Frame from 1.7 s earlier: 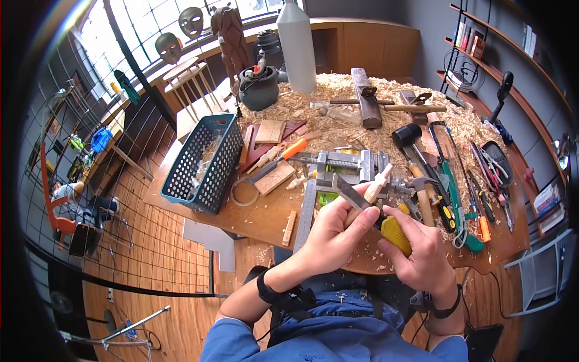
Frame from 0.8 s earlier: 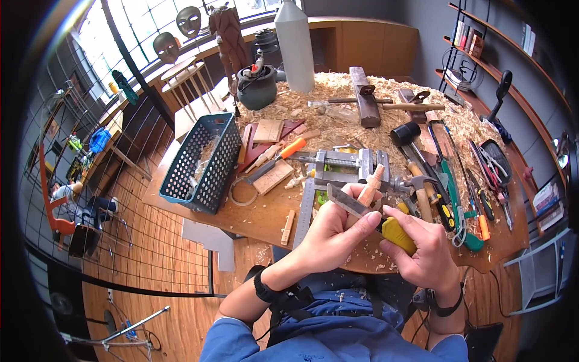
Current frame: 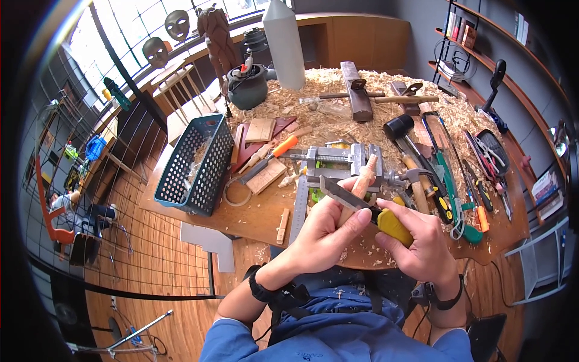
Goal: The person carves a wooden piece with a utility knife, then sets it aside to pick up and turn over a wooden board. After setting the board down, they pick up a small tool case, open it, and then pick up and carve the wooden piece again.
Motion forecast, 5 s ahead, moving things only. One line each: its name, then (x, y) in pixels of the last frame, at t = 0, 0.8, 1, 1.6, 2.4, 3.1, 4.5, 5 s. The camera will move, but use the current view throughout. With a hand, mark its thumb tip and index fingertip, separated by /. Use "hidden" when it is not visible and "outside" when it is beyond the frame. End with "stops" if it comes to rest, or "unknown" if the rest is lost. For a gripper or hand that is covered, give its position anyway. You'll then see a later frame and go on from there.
small carved wooden stick: (361, 186) (363, 189) (364, 189) (364, 191) (365, 190) (373, 190) (366, 191) (364, 191)
left hand: (369, 212)/(370, 179) (370, 215)/(373, 181) (370, 214)/(373, 185) (369, 210)/(372, 188) (366, 210)/(369, 188) (373, 212)/(379, 188) (367, 211)/(374, 187) (370, 210)/(374, 186)

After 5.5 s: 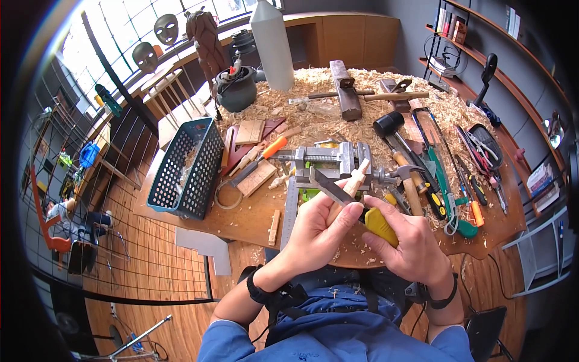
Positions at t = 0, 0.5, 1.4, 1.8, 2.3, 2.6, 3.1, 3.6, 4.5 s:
yellow utility knife: (362, 214) (365, 215) (363, 216) (370, 212) (393, 194) (421, 192) (443, 180) (437, 185) (420, 193)
small carved wooden stick: (351, 188) (353, 188) (350, 191) (355, 193) (352, 189) (376, 220) (389, 197) (380, 200) (371, 197)
left hand: (357, 206)/(360, 181) (358, 209)/(362, 183) (360, 211)/(359, 180) (364, 215)/(362, 190) (360, 203)/(365, 179) (375, 235)/(385, 210) (340, 325)/(326, 358) (307, 334)/outside (368, 215)/(366, 200)
right hand: (366, 238)/(372, 197) (367, 239)/(373, 197) (367, 240)/(374, 200) (373, 236)/(381, 195) (387, 221)/(396, 188) (402, 202)/(400, 197) (415, 189)/(414, 196) (408, 193)/(407, 197) (399, 204)/(404, 185)

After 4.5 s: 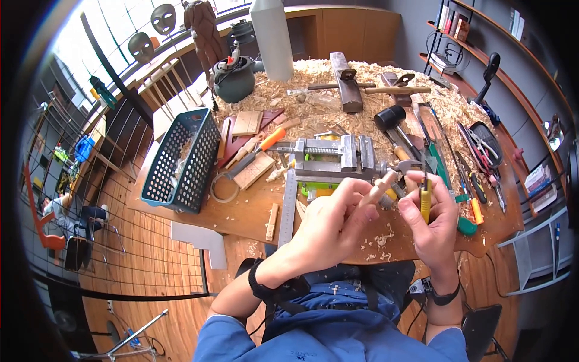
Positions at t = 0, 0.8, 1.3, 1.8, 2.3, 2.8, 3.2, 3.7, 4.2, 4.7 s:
yellow utility knife: (425, 190) (382, 193) (381, 194) (372, 202) (361, 279) (394, 291) (393, 216) (455, 122) (446, 128) (415, 87)
small carved wooden stick: (375, 193) (355, 188) (338, 177) (344, 173) (333, 169) (319, 164) (304, 147) (295, 124) (275, 119) (263, 122)
left hand: (372, 211)/(370, 195) (348, 199)/(353, 189) (333, 183)/(343, 177) (330, 188)/(345, 161) (320, 180)/(333, 155) (313, 179)/(322, 147) (302, 160)/(306, 133) (301, 133)/(305, 122) (285, 125)/(287, 121) (269, 129)/(275, 124)
right hand: (404, 201)/(409, 181) (395, 213)/(396, 183) (390, 218)/(403, 176) (384, 225)/(385, 188) (384, 298)/(397, 282) (381, 320)/(407, 281) (409, 238)/(417, 213) (446, 131)/(451, 131) (440, 133)/(445, 135) (415, 97)/(416, 90)

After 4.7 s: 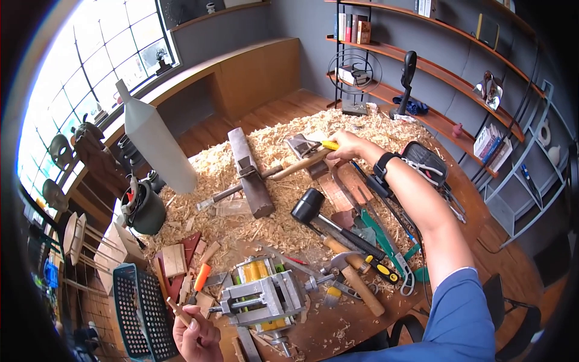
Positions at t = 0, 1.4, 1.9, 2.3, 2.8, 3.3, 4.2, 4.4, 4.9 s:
yellow utility knife: (327, 145) (333, 134) (318, 147) (326, 112) (348, 98) hidden hidden hidden hidden
small carved wooden stick: (182, 314) (182, 316) (173, 324) (172, 331) (168, 334) (174, 333) (178, 326) (180, 325) (200, 283)
long wooden board with square hole: (344, 186) (344, 186) (331, 173) (326, 139) (327, 104) (355, 132) (359, 183) (359, 184) (356, 192)
short wooden hand plane with long crossbar: (308, 157) (375, 139) stops
left hand: (190, 320)/(192, 307) (189, 321)/(191, 309) (180, 332)/(180, 318) (177, 340)/(177, 327) (174, 340)/(175, 329) (181, 342)/(182, 330) unknown
right hand: (330, 159)/(329, 146) (333, 146)/(341, 139) (309, 164)/(319, 145) (309, 123)/(334, 115) (339, 76)/(323, 87) (386, 100)/(328, 93) (409, 165)/(328, 133) (403, 163)/(330, 138) (393, 162)/(337, 147)

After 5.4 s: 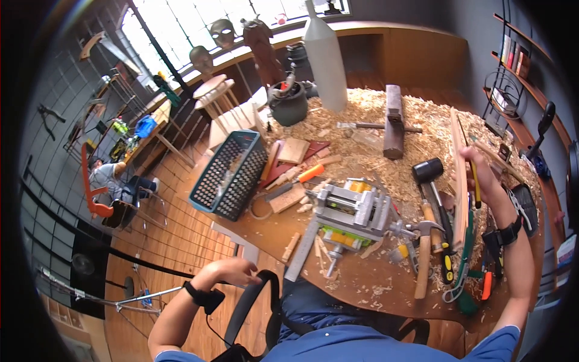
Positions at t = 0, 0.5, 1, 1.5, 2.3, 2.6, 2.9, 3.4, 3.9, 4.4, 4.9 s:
yellow utility knife: (473, 172) (470, 167) outside outside outside outside (550, 287) (476, 234) (438, 240) (417, 240) (423, 250)
long wooden board with square hole: (460, 179) (454, 195) stops
small square wooden board: (292, 150) (292, 150) (292, 150) (292, 150) (292, 150) (292, 150) (292, 150) (292, 150) (292, 150) (298, 147) (302, 121)
left hand: (259, 280)/(253, 272) (264, 286)/(266, 269) (264, 289)/(267, 277) (263, 259)/(267, 259) (259, 273)/(264, 268) (236, 250)/(244, 240) (216, 172)/(227, 157) (285, 193)/(283, 182) (286, 183)/(283, 181) (302, 157)/(290, 153) (303, 130)/(301, 126)
right hand: (464, 151)/(456, 158) (458, 175)/(472, 175) outside/(439, 361) outside outside (494, 354)/(491, 360) (536, 286)/(534, 290) (450, 243)/(446, 241) (407, 254)/(406, 243) (388, 259)/(397, 236) (403, 282)/(426, 245)

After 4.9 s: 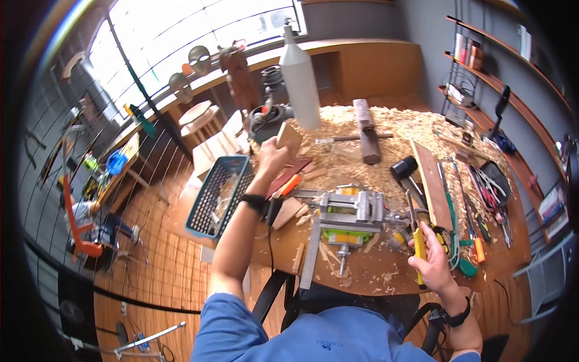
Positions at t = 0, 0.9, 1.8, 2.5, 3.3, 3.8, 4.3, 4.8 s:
yellow utility knife: (417, 232) (399, 230) (404, 221) (404, 231) stops
small square wooden board: (289, 140) (395, 167) (370, 191) (325, 192) (297, 177) (288, 180) stops
left hand: (292, 148)/(289, 145) (388, 187)/(400, 170) (350, 198)/(372, 180) (324, 194)/(325, 178) (297, 188)/(296, 182) (285, 195)/(285, 185) (281, 198)/(280, 188) (279, 189)/(280, 179)
right hand: (411, 259)/(421, 225) (402, 254)/(408, 225) (410, 238)/(415, 224) (484, 243)/(486, 243) (509, 228)/(512, 224) (488, 203)/(492, 199) (505, 192)/(504, 189) (502, 183)/(507, 178)

